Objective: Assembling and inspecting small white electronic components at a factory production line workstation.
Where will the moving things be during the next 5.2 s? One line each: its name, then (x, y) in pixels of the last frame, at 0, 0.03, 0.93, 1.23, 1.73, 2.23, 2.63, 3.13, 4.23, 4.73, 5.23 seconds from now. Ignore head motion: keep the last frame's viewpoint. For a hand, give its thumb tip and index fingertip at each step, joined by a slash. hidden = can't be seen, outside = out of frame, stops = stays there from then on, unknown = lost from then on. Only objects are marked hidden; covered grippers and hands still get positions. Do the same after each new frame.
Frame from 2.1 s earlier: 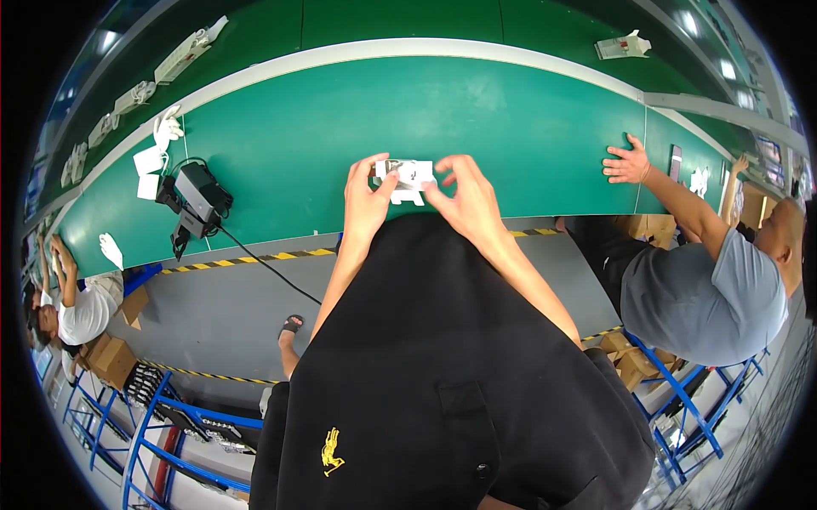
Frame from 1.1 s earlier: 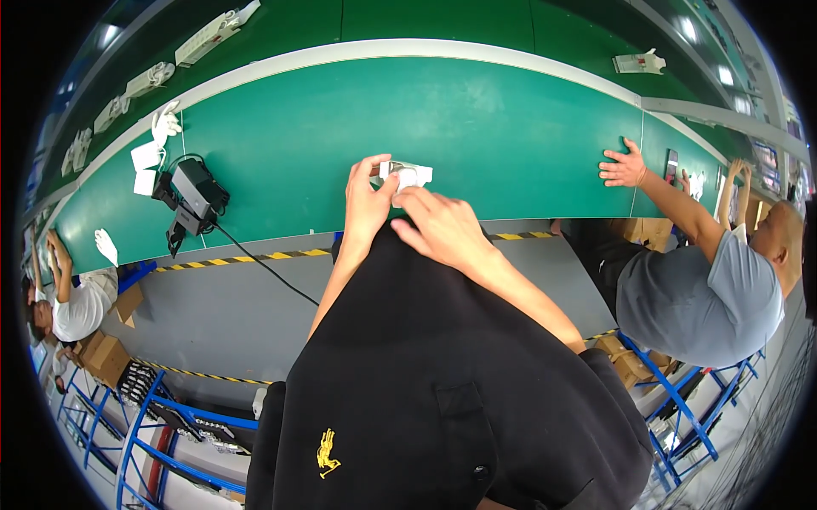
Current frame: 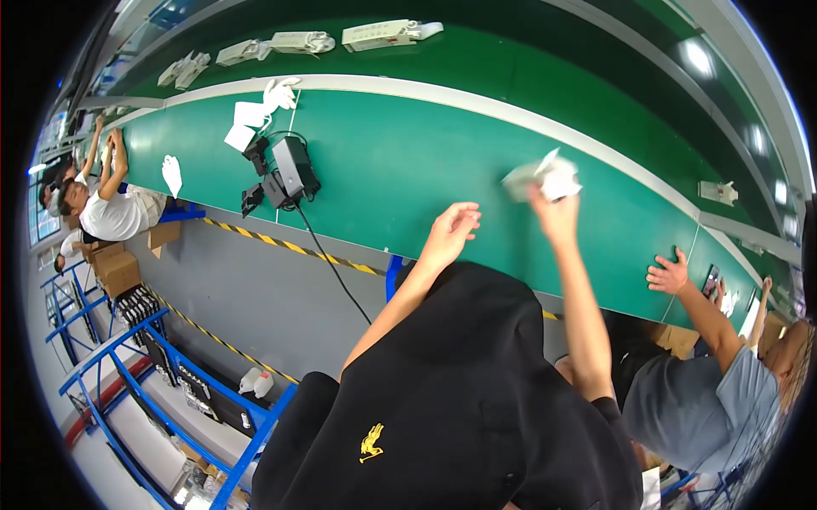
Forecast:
small white carton with cabled device: (543, 180) (560, 166) (628, 121) stops
small white carton with cabled device: (384, 34) (384, 34) (384, 34) (384, 34) (384, 34) (384, 34) (537, 67) (540, 248) (502, 398) (417, 393) (352, 415)
left hand: (477, 220)/(478, 210) (473, 217)/(474, 209) (395, 242)/(401, 245) (393, 241)/(393, 242) (395, 172)/(397, 176) (419, 39)/(423, 12) (448, 89)/(445, 59) (464, 246)/(461, 208) (442, 246)/(443, 241) (429, 242)/(429, 223) (416, 243)/(428, 216)
right hand: (533, 187)/(544, 173) (551, 168)/(563, 160) (601, 144)/(621, 145) (589, 169)/(593, 163) (653, 210)/(628, 184) (724, 461)/(729, 443) (635, 221)/(621, 215) (501, 218)/(500, 216) (468, 264)/(469, 251) (458, 269)/(454, 254) (440, 270)/(435, 255)

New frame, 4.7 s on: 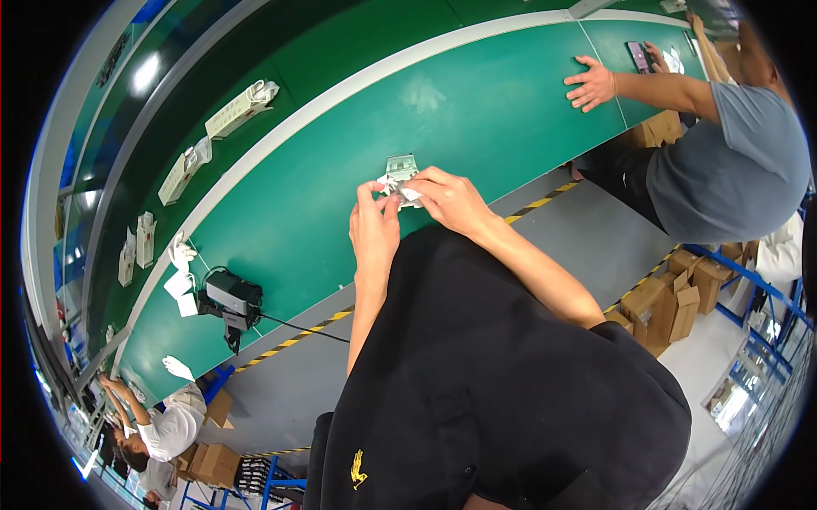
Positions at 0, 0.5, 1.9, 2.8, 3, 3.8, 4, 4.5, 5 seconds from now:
small white carton with cabled device: (401, 181) (381, 204) (325, 255) (357, 22) (384, 26) hidden hidden hidden hidden
small white carton with cabled device: (241, 110) (241, 110) (241, 110) (241, 110) (241, 110) (272, 264) (271, 284) (245, 293) (235, 296)
left hand: (389, 198)/(378, 187) (381, 205)/(373, 183) (355, 222)/(347, 207) (292, 254)/(292, 244) (282, 232)/(276, 217) (292, 277)/(287, 240) (293, 293)/(281, 263) (273, 302)/(252, 275) (259, 302)/(243, 280)
right hand: (422, 196)/(409, 187) (411, 207)/(398, 198) (371, 266)/(368, 239) (341, 41)/(374, 22) (365, 43)/(402, 27) (288, 253)/(290, 232) (290, 277)/(291, 263) (271, 287)/(269, 281) (258, 309)/(256, 294)

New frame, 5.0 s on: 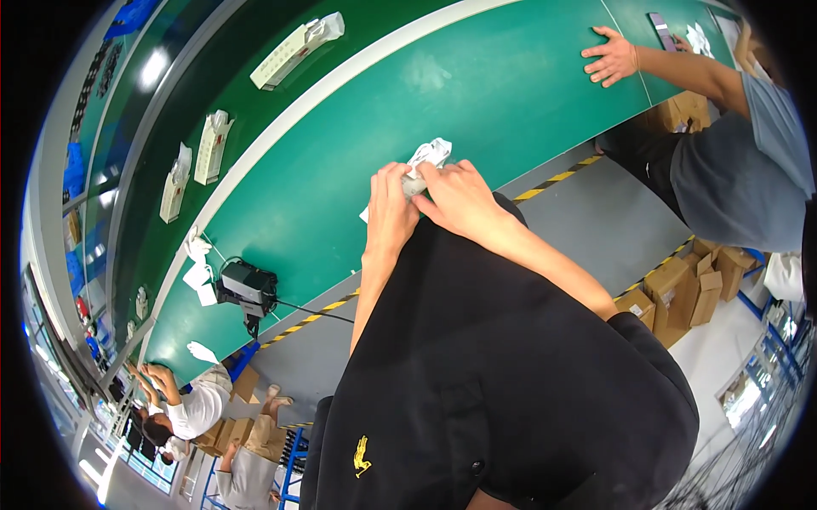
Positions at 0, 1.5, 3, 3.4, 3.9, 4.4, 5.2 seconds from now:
small white carton with cabled device: (420, 172) (351, 191) (316, 223) (295, 247) (285, 277) (288, 279) (242, 44)
small white carton with cabled device: (291, 54) (291, 54) (291, 54) (291, 54) (291, 54) (291, 54) (336, 1)
left hand: (413, 196)/(406, 165) (359, 212)/(341, 193) (307, 222)/(321, 221) (307, 258)/(295, 248) (281, 265)/(277, 261) (284, 267)/(281, 256) (276, 296)/(274, 287)
right hand: (426, 198)/(424, 181) (353, 207)/(363, 205) (289, 243)/(290, 235) (312, 253)/(300, 230) (302, 263)/(291, 250) (303, 282)/(284, 249) (369, 12)/outside

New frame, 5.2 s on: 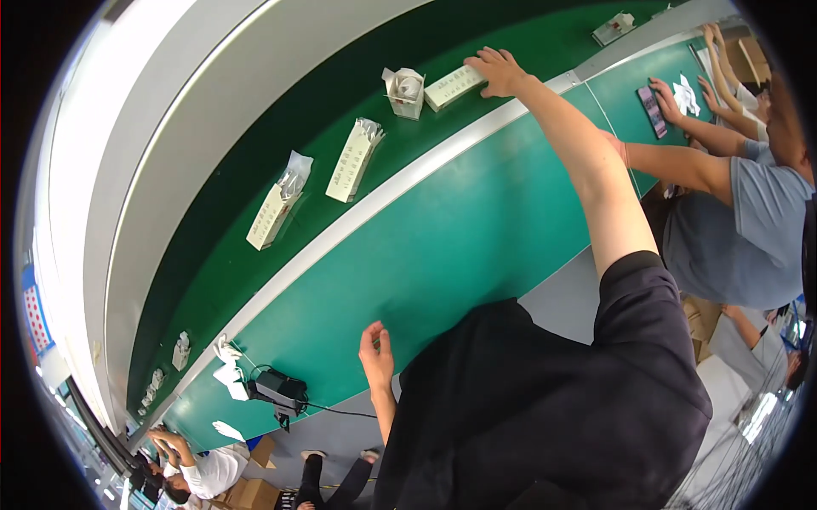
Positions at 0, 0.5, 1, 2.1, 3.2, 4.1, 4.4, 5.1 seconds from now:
small white carton with cabled device: (457, 85) (437, 265) (402, 314) (371, 344) (343, 359) (327, 366) (327, 371) (266, 162)
left hand: (383, 331)/(379, 323) (411, 297)/(395, 272) (411, 332)/(386, 301) (369, 357)/(367, 354) (345, 354)/(337, 341) (334, 359)/(329, 348) (331, 364)/(328, 354) (275, 392)/(275, 387)
right hand: (483, 97)/(464, 59) (460, 283)/(449, 248) (422, 317)/(416, 298) (389, 362)/(383, 354) (357, 397)/(358, 378) (335, 403)/(325, 383) (344, 407)/(330, 384) (262, 182)/(290, 149)

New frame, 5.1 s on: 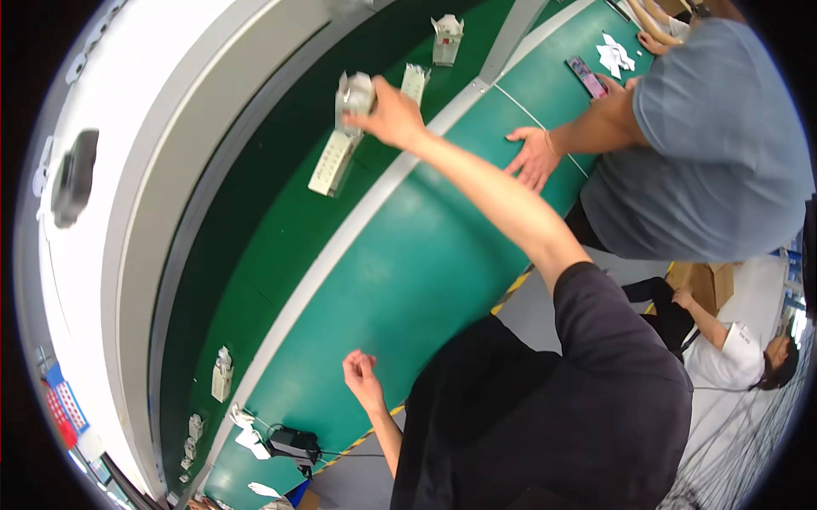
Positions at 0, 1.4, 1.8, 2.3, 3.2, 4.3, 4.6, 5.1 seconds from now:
small white carton with cabled device: (354, 102) (358, 68) (358, 68) (358, 68) hidden hidden hidden hidden
small white carton with cabled device: (414, 84) (393, 128) (389, 147) (357, 124) (384, 76) stops
small white carton with cabled device: (333, 163) (333, 163) (347, 150) (290, 267) (383, 360) (367, 415) (365, 429) (358, 440)
left hand: (360, 356)/(358, 351) (361, 335)/(361, 331) (346, 185)/(325, 163) (306, 302)/(277, 286) (388, 384)/(352, 363) (358, 417)/(348, 401) (355, 439)/(344, 424) (346, 457)/(336, 445)
right hand: (348, 122)/(369, 95) (395, 145)/(396, 120) (388, 169)/(393, 153) (364, 136)/(370, 124) (379, 344)/(362, 342) (393, 448)/(383, 439) (388, 467)/(378, 458) (376, 475)/(363, 464)

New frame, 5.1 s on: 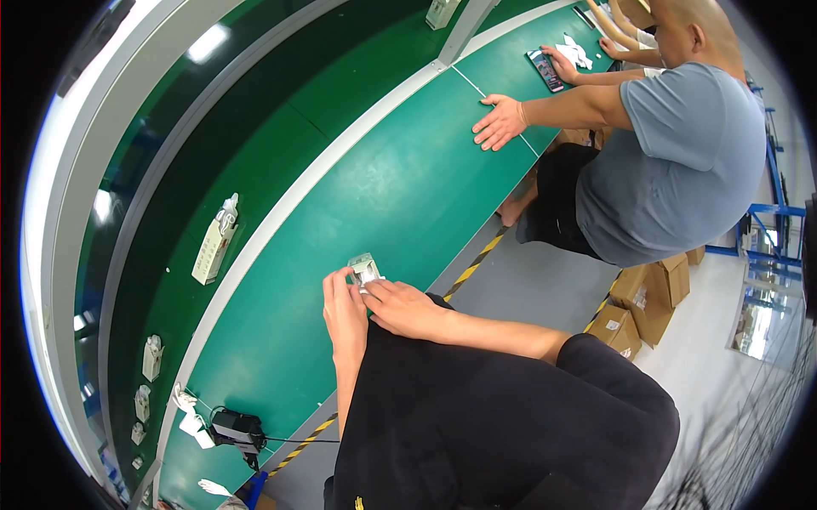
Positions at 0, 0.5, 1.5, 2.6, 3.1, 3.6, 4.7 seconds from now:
small white carton with cabled device: (365, 273) (351, 289) (327, 325) (296, 349) (279, 367) (282, 364) (298, 126)
left hand: (352, 288)/(347, 271) (345, 295)/(331, 276) (323, 329)/(315, 308) (283, 366)/(274, 346) (264, 369)/(259, 353) (228, 383)/(223, 369) (309, 445)/(309, 442)
right hand: (378, 313)/(368, 295) (367, 333)/(357, 316) (344, 347)/(350, 330) (334, 348)/(331, 348) (306, 364)/(297, 360) (312, 365)/(303, 359) (291, 138)/(315, 113)

